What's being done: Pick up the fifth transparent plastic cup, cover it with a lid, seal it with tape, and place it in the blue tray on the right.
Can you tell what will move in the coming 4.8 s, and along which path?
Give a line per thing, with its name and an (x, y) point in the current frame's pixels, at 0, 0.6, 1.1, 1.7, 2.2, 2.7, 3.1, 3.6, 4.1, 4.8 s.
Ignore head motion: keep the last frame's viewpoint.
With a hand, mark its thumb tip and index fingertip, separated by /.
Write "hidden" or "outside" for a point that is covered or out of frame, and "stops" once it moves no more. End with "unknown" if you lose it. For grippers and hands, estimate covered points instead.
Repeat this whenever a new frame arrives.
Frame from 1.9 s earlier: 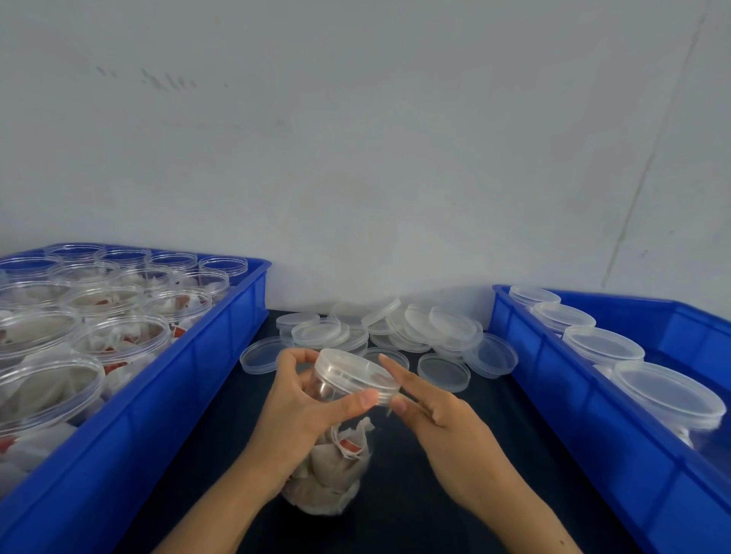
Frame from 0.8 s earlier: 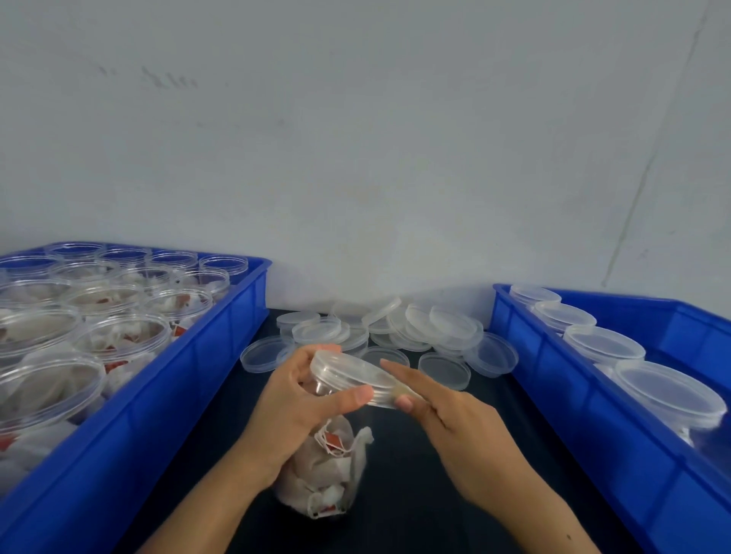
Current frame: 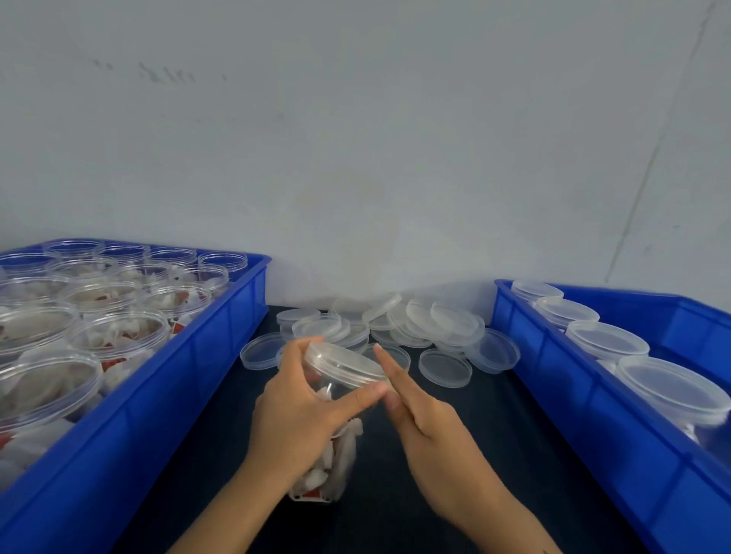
roll of clear yellowish tape: (419, 405) (417, 403) (411, 405) (403, 408) (411, 403) (410, 408) (401, 400) (409, 400) stops
left hand: (386, 394)/(338, 345) (375, 406)/(346, 341) (366, 373)/(333, 353) (378, 397)/(333, 343) (365, 416)/(346, 351) (395, 407)/(345, 325) (359, 390)/(329, 338) (356, 411)/(345, 348) (387, 398)/(354, 323) (371, 405)/(344, 342)
right hand: (380, 386)/(369, 335) (401, 390)/(379, 346) (375, 389)/(366, 351) (386, 389)/(378, 345) (384, 387)/(373, 341) (384, 387)/(383, 336) (375, 388)/(379, 328) (378, 387)/(375, 336) (381, 385)/(383, 333) (379, 385)/(381, 338)

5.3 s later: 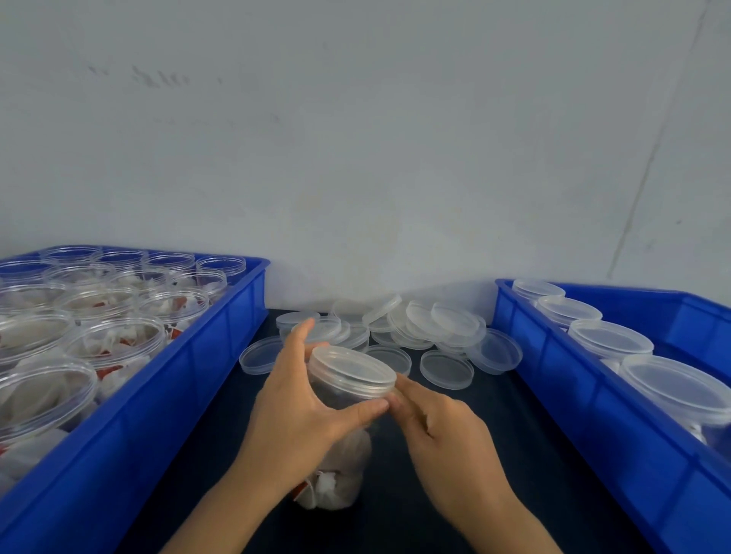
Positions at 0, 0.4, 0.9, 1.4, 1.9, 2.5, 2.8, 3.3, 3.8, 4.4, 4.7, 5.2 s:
lidded clear plastic cup of tea bags: (340, 428) (334, 426) (344, 427) (350, 426) (322, 424) (312, 418) (313, 417) (309, 420) (316, 421) (345, 444) (328, 409) (316, 416)
roll of clear yellowish tape: hidden hidden hidden (427, 427) (416, 415) (406, 430) (405, 432) (404, 425) (409, 416) (500, 387) (437, 391) (418, 402)
left hand: (391, 419)/(323, 305) (386, 411)/(344, 333) (405, 419)/(354, 335) (409, 425)/(358, 334) (381, 420)/(333, 335) (376, 417)/(319, 331) (385, 421)/(329, 331) (385, 435)/(333, 341) (386, 438)/(333, 347) (401, 440)/(349, 344) (376, 405)/(328, 330) (372, 406)/(316, 338)
right hand: (389, 386)/(372, 359) (383, 394)/(376, 356) (405, 404)/(415, 441) (395, 427)/(408, 426) (377, 432)/(394, 421) (378, 398)/(398, 431) (375, 412)/(383, 437) (375, 425)/(389, 449) (381, 412)/(396, 442) (473, 373)/(473, 407) (418, 389)/(426, 420) (398, 383)/(425, 426)

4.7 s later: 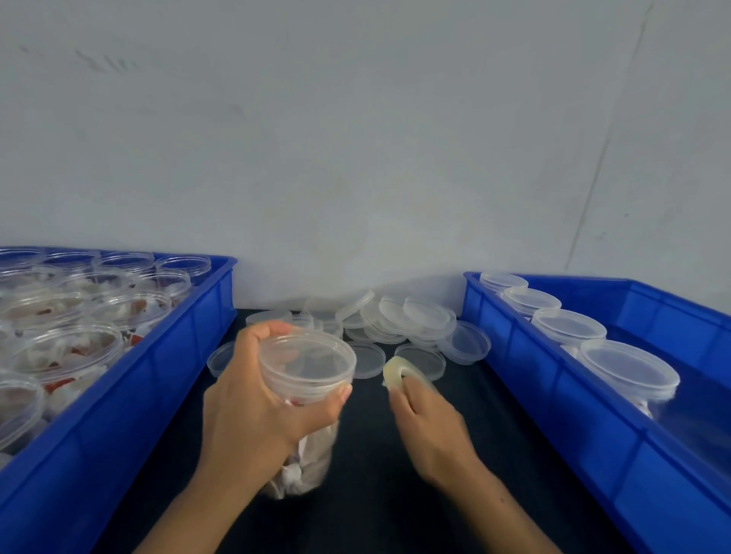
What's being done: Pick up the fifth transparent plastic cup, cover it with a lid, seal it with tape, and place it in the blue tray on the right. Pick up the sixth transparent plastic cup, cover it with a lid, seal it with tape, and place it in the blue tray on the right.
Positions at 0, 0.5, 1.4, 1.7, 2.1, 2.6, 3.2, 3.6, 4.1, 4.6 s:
lidded clear plastic cup of tea bags: (303, 411) (291, 418) (318, 427) (325, 428) (372, 363) (549, 270) (570, 283) (543, 300) (545, 295) (544, 293)
roll of clear yellowish tape: (411, 385) (393, 396) (404, 419) stops
left hand: (351, 403)/(300, 330) (347, 404)/(288, 338) (357, 417)/(300, 340) (369, 412)/(311, 341) (392, 305)/(331, 264) (568, 224)/(533, 225) (529, 270)/(549, 246) (536, 289)/(530, 277) (542, 285)/(527, 281) (458, 270)/(464, 270)
right hand: (393, 384)/(401, 413) (373, 379)/(401, 420) (341, 395)/(340, 347) (345, 388)/(336, 353) (359, 340)/(395, 280) (520, 257)/(540, 230) (550, 278)/(585, 250) (533, 299)/(557, 280) (539, 297)/(567, 286) (466, 264)/(453, 255)

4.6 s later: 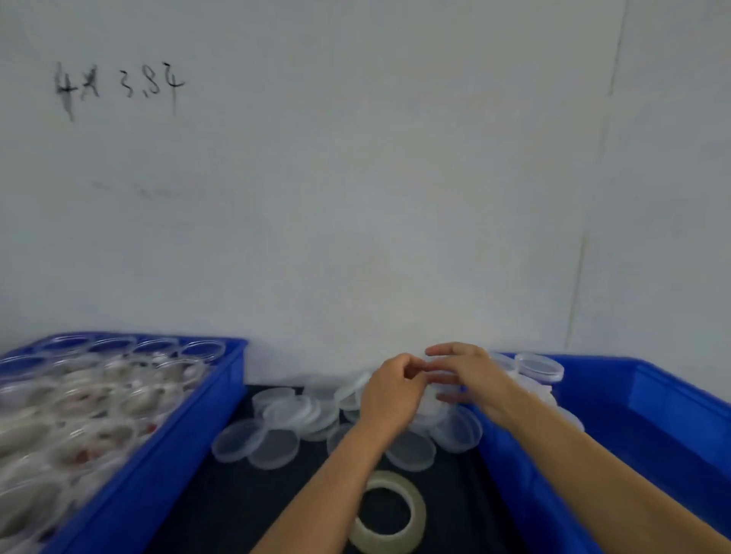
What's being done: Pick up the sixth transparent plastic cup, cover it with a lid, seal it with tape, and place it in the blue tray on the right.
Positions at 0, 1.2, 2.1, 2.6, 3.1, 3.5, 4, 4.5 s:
clear plastic cup of tea bags with white label: hidden outside (293, 525) (300, 507) (259, 490) (239, 482) (246, 479) (264, 490)
round translucent plastic lid: (346, 447) (346, 447) (346, 447) (346, 447) (346, 447) (350, 442) (358, 444) (360, 475)
left hand: (425, 372)/(432, 371) outside/(51, 441) (342, 498)/(294, 409) (343, 506)/(292, 433) (299, 496)/(256, 434) (280, 488)/(238, 429) (292, 498)/(236, 451) (302, 523)/(268, 445)
right hand: (434, 364)/(423, 355) (18, 515)/(53, 461) (352, 451)/(348, 452) (344, 478)/(353, 489) (332, 461)/(329, 460) (331, 433)/(350, 421) (332, 442)/(366, 417) (345, 459)/(372, 446)

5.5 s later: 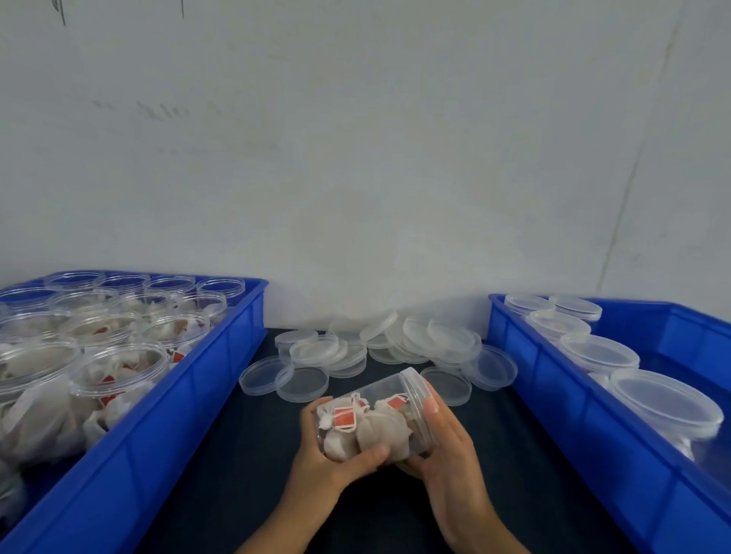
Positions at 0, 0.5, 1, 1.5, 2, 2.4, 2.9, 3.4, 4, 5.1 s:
roll of clear yellowish tape: (417, 454) (417, 454) (417, 454) (417, 454) (417, 454) (417, 454) (417, 454) (425, 437) (395, 441) (403, 441)
clear plastic cup of tea bags with white label: (371, 421) (362, 417) (370, 431) (361, 430) (363, 428) (364, 421) (339, 417) (325, 419) stops
round translucent plastic lid: (418, 409) (404, 390) (424, 415) (409, 409) (412, 411) (415, 403) (343, 380) (323, 380) stops
left hand: (394, 472)/(348, 400) (342, 410)/(357, 399) (368, 427)/(358, 409) (353, 403)/(364, 408) (351, 417)/(362, 406) (358, 398)/(355, 388) (371, 446)/(324, 375) (366, 414)/(291, 358) (394, 440)/(387, 396) (378, 435)/(373, 424)
right hand: (418, 403)/(403, 377) (401, 413)/(393, 362) (406, 397)/(411, 359) (397, 409)/(386, 361) (397, 413)/(397, 355) (403, 406)/(396, 354) (415, 398)/(414, 366) (402, 451)/(414, 451) (387, 477)/(385, 451) (381, 495)/(384, 462)

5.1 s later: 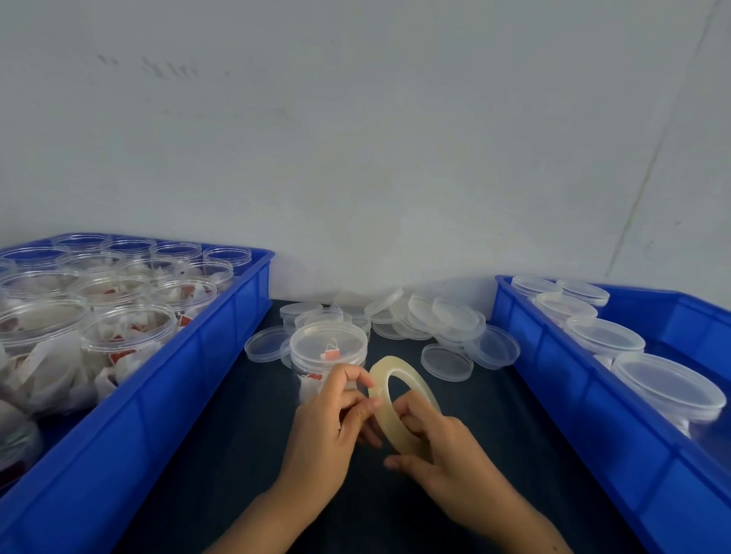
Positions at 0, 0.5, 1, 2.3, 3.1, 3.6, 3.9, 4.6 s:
roll of clear yellowish tape: (405, 409) (412, 405) (424, 399) (434, 413) (390, 380) hidden hidden hidden
left hand: (382, 401)/(377, 391) (384, 404)/(386, 381) (382, 407)/(398, 398) (379, 404)/(384, 375) (333, 378)/(320, 378) (326, 377)/(310, 374) (322, 374)/(310, 373) (322, 371)/(309, 373)
right hand: (382, 459)/(386, 428) (384, 461)/(390, 426) (410, 455)/(403, 429) (415, 412)/(389, 408) (367, 360)/(367, 386) (358, 356)/(360, 380) (366, 359)/(361, 380) (379, 369)/(356, 377)

